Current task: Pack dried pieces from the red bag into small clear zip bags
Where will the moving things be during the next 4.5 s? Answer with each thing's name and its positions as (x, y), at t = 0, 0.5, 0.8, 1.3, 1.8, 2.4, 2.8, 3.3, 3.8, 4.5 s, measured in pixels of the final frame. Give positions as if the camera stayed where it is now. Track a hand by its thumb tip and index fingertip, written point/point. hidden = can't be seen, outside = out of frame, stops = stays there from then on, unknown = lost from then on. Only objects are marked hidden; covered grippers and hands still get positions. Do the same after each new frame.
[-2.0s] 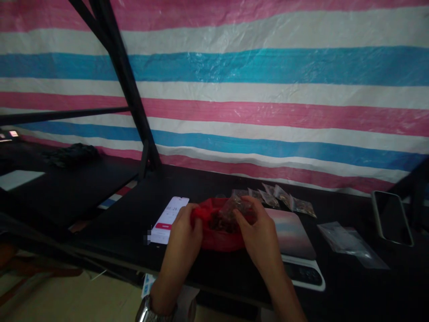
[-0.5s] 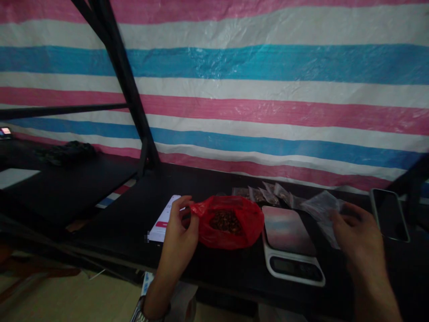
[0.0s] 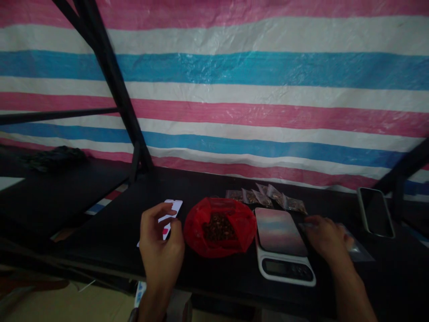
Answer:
red plastic bag of dried pieces: (220, 227) (220, 227) (220, 227) (220, 227) (220, 227) (220, 227) (220, 227) (214, 233) (205, 234) (207, 236)
small clear zip bag: (295, 205) (289, 202) (276, 196) (232, 228) (235, 225) (222, 211) (223, 217) (221, 214) (207, 219) (208, 219)
left hand: (177, 216)/(170, 206) (174, 219)/(169, 214) (201, 219)/(198, 217) (238, 219)/(234, 231) (235, 224)/(228, 240) (213, 215)/(217, 219) (214, 223)/(224, 221) (191, 220)/(198, 212) (182, 216)/(182, 219) (183, 216)/(183, 220)

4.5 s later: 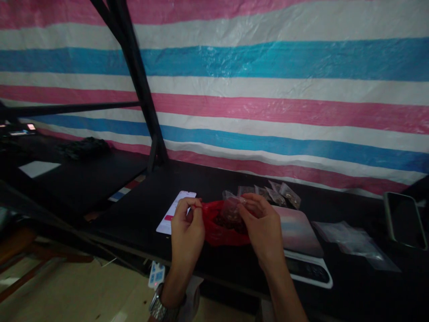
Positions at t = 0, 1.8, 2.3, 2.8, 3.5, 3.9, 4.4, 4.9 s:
red plastic bag of dried pieces: (227, 224) (234, 220) (233, 219) stops
small clear zip bag: (233, 207) (332, 229) hidden hidden hidden hidden hidden hidden
small clear zip bag: (290, 195) (290, 195) (290, 195) (291, 192) (270, 222) (268, 218) (265, 217) (252, 206)
left hand: (200, 205)/(200, 209) (201, 205)/(200, 206) (197, 204)/(195, 205) (199, 213)/(200, 206) (266, 215)/(258, 229) (276, 218)/(260, 234) (263, 215)/(251, 232) (246, 214)/(242, 225)
right hand: (235, 199)/(241, 195) (350, 222)/(354, 213) (316, 208)/(310, 204) (291, 191)/(286, 195) (287, 259)/(272, 230) (262, 221)/(258, 227) (266, 215)/(270, 225) (257, 200)/(256, 193)

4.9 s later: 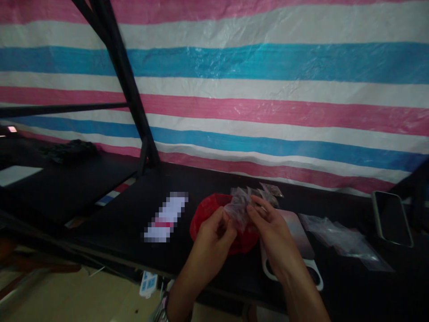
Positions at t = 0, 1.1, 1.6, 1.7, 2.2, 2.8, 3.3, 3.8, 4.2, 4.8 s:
small clear zip bag: (239, 210) (224, 213) (228, 214) (237, 206) (332, 233) hidden hidden hidden hidden hidden
small clear zip bag: (269, 198) (269, 198) (269, 198) (269, 198) (269, 198) (269, 196) (275, 189) (240, 209) (240, 217) (233, 217)
left hand: (235, 219)/(231, 230) (194, 209)/(195, 202) (197, 208)/(198, 203) (196, 209)/(197, 203) (186, 203)/(187, 204) (180, 204)/(184, 207) (233, 218)/(236, 223) (244, 208)/(235, 221) (242, 215)/(236, 230) (234, 216)/(231, 230)
right hand: (246, 203)/(247, 196) (235, 209)/(231, 208) (243, 208)/(240, 207) (246, 206)/(243, 205) (340, 227)/(345, 224) (270, 196)/(270, 195) (279, 188)/(282, 188) (230, 218)/(244, 204) (240, 214)/(251, 207) (235, 217)/(241, 206)

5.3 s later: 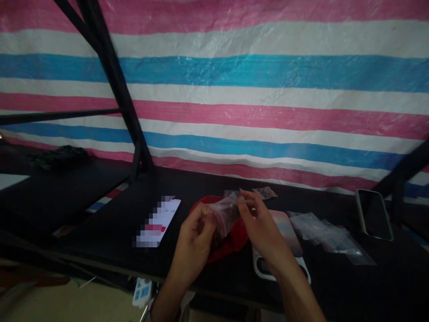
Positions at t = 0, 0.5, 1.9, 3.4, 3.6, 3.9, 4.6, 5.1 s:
red plastic bag of dried pieces: (221, 231) (216, 230) (213, 229) (210, 220) stops
small clear zip bag: (226, 213) (229, 203) (199, 208) hidden hidden hidden hidden hidden
small clear zip bag: (266, 192) (266, 192) (266, 192) hidden (260, 188) (220, 210) (231, 220) (230, 221)
left hand: (215, 212)/(212, 226) (193, 220)/(196, 209) (193, 211)/(193, 209) (186, 231)/(184, 225) (190, 231)/(193, 228) (222, 214)/(225, 215) (238, 218)/(237, 230) (240, 225)/(233, 234)
right hand: (236, 197)/(236, 194) (233, 197)/(237, 193) (222, 196)/(218, 191) unknown

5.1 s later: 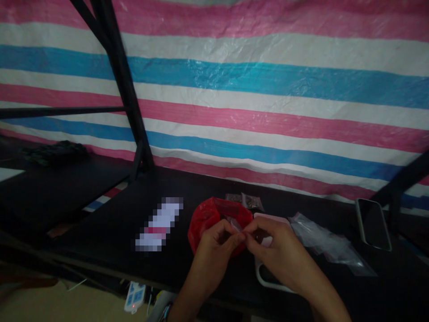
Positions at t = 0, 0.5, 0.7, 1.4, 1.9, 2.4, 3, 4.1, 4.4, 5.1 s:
red plastic bag of dried pieces: (217, 224) (217, 224) (217, 224) (216, 232) (211, 232) (213, 231) (222, 230) stops
small clear zip bag: (237, 227) (235, 220) (234, 218) (226, 206) (219, 206) (221, 207) (310, 220) hidden hidden hidden
small clear zip bag: (252, 202) (252, 202) (252, 202) (252, 202) (252, 202) (252, 202) (252, 202) (250, 201) (246, 200) (236, 223)
left hand: (246, 232)/(238, 241) (237, 225)/(229, 235) (231, 222)/(230, 228) (194, 214)/(192, 211) (187, 212)/(185, 211) (188, 213)/(188, 210) (200, 216)/(201, 208) (192, 219)/(197, 213) (183, 220)/(189, 216) (244, 221)/(241, 229)
right hand: (244, 235)/(241, 243) (249, 209)/(247, 213) (243, 207)/(236, 207) (227, 206)/(228, 201) (225, 203)/(224, 203) (231, 203)/(229, 203) (321, 214)/(321, 208) (239, 205)/(236, 207) (248, 200)/(244, 200) (239, 231)/(230, 217)

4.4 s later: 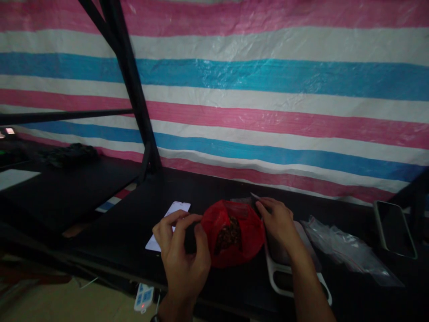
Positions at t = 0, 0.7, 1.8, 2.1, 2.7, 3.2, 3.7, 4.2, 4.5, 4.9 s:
small clear zip bag: (258, 202) (266, 235) (255, 228) (251, 217) (239, 214) (232, 217) (277, 201) (339, 237) (334, 239) hidden
left hand: (196, 223)/(202, 220) (261, 227)/(256, 234) (240, 222)/(237, 235) (215, 222)/(213, 214) (203, 221)/(202, 202) (208, 216)/(204, 202) (208, 215)/(207, 205) (192, 217)/(191, 217) (189, 219)/(188, 221) (226, 257)/(236, 258)
right hand: (259, 202)/(254, 202) (255, 236)/(245, 221) (257, 214)/(252, 210) (253, 214)/(256, 207) (242, 209)/(238, 197) (238, 211)/(235, 200) (289, 196)/(294, 188) (333, 230)/(338, 225) (328, 230)/(326, 226) (251, 206)/(246, 206)

